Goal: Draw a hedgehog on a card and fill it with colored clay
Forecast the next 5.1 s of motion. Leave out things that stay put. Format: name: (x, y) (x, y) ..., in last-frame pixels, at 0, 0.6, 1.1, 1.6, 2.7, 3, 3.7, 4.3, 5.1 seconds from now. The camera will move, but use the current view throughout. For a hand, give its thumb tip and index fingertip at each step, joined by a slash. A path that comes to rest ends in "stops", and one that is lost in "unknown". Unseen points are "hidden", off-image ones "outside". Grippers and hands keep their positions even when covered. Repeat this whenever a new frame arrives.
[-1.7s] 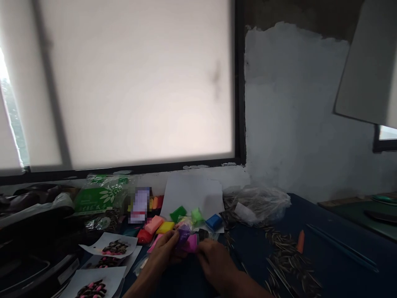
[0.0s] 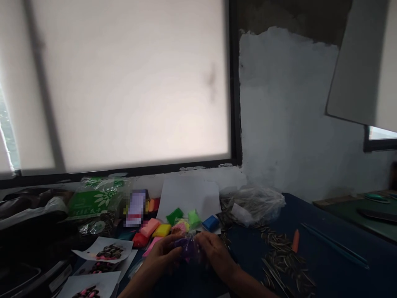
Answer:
purple clay packet: (188, 248) (196, 237) (196, 237) (196, 239) (190, 247) (186, 250) (188, 255) stops
magenta clay packet: (184, 253) (183, 251) (178, 249) (175, 249) hidden hidden hidden (170, 246) (170, 246)
left hand: (187, 247)/(187, 239) (178, 256)/(182, 234) (172, 266)/(180, 240) (171, 260)/(178, 237) (184, 238)/(182, 228) unknown
right hand: (194, 240)/(195, 250) (203, 234)/(208, 242) (203, 236)/(204, 242) (203, 239)/(203, 244) (192, 236)/(198, 247) (195, 233)/(195, 251) (190, 243)/(197, 256) (191, 259)/(194, 259) (193, 257)/(186, 252)

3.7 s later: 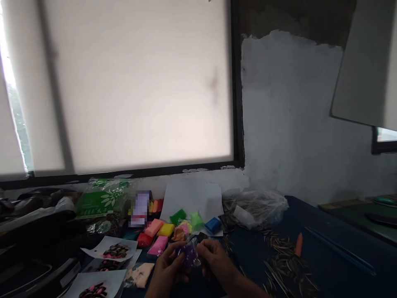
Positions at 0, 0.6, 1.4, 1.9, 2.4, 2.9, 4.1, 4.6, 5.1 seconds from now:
purple clay packet: (190, 255) (187, 255) (188, 254) (188, 260) (187, 260) (187, 259) (184, 265) (182, 252) (183, 250)
left hand: (187, 250)/(186, 244) (187, 250)/(187, 241) (190, 253)/(188, 243) (190, 253)/(188, 254) (192, 252)/(189, 254) (191, 257)/(187, 257) (195, 264)/(180, 263) (184, 246)/(184, 243) (185, 253)/(186, 246)
right hand: (192, 243)/(199, 256) (193, 259)/(196, 259) (195, 257)/(188, 252) (196, 269)/(187, 256) (194, 272)/(190, 264) (196, 266)/(189, 258) (196, 273)/(197, 275) (201, 245)/(199, 253) (193, 257)/(198, 259)

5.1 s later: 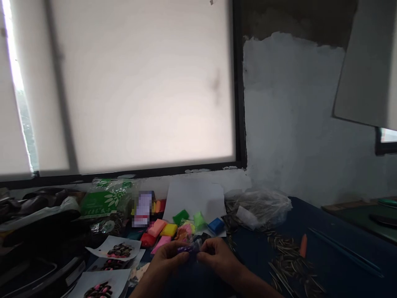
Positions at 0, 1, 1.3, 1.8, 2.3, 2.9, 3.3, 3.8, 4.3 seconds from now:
purple clay packet: (187, 250) (189, 261) (191, 254) (195, 261) (195, 262) (195, 264) (194, 266) (193, 256) (196, 263)
left hand: (190, 253)/(190, 246) (186, 254)/(184, 249) (188, 250)/(188, 246) (191, 253)/(190, 252) (195, 255)/(193, 255) (195, 254)/(193, 257) (194, 253)/(189, 260) (192, 252)/(192, 245) (195, 257)/(195, 260)
right hand: (197, 257)/(203, 259) (211, 272)/(207, 265) (216, 261)/(213, 262) (196, 253)/(202, 261) (197, 253)/(203, 261) (200, 254)/(203, 262) (200, 264)/(203, 265) (205, 262)/(207, 260) (203, 272)/(195, 258)

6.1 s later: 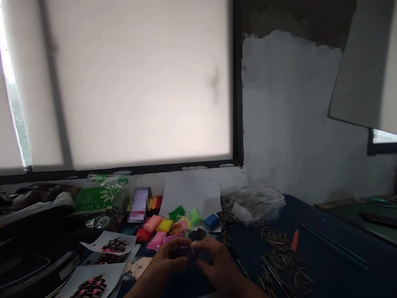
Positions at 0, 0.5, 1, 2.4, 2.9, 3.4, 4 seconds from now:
purple clay packet: (187, 254) (188, 258) (188, 259) (180, 248) (185, 253) (187, 257) (187, 259)
left hand: (189, 262)/(190, 244) (194, 263)/(191, 251) (191, 255)/(186, 257) (187, 250)/(180, 250) (189, 251)/(185, 251) (191, 263)/(189, 252) (189, 261)/(187, 249)
right hand: (198, 263)/(188, 249) (198, 272)/(192, 263) (198, 266)/(188, 259) (199, 246)/(202, 245) (197, 251)/(196, 252) (195, 265)/(188, 258) (195, 265)/(191, 266)

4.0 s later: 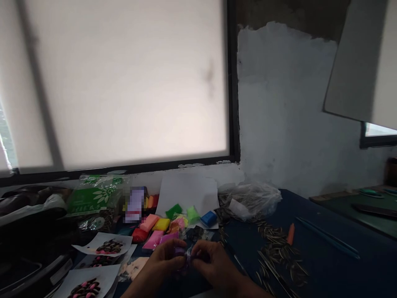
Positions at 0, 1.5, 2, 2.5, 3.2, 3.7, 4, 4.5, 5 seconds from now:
purple clay packet: (184, 257) (182, 254) (180, 246) (179, 248) (177, 249) (183, 258) (185, 258) (186, 259) (185, 256)
left hand: (186, 258)/(185, 246) (188, 259)/(182, 248) (178, 244)/(177, 239) unknown
right hand: (193, 262)/(188, 263) (192, 259)/(196, 259) (199, 243)/(197, 246) (195, 251)/(195, 244) (190, 267)/(193, 272) (194, 256)/(196, 258) (195, 256)/(196, 261) (194, 255)/(198, 257) (197, 265)/(189, 258)

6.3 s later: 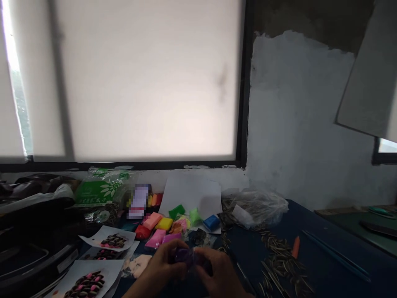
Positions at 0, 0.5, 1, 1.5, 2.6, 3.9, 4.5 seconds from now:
purple clay packet: (184, 256) (187, 265) (185, 258) (184, 260) (184, 262) (185, 258) (186, 260)
left hand: (190, 271)/(190, 254) (193, 275)/(187, 268) (195, 262)/(185, 261) (193, 264)/(187, 261) unknown
right hand: (197, 272)/(188, 258) (198, 278)/(189, 268) (193, 272)/(194, 275) (197, 274)/(190, 272) (198, 263)/(192, 257) (199, 256)/(194, 252) (197, 256)/(191, 251)

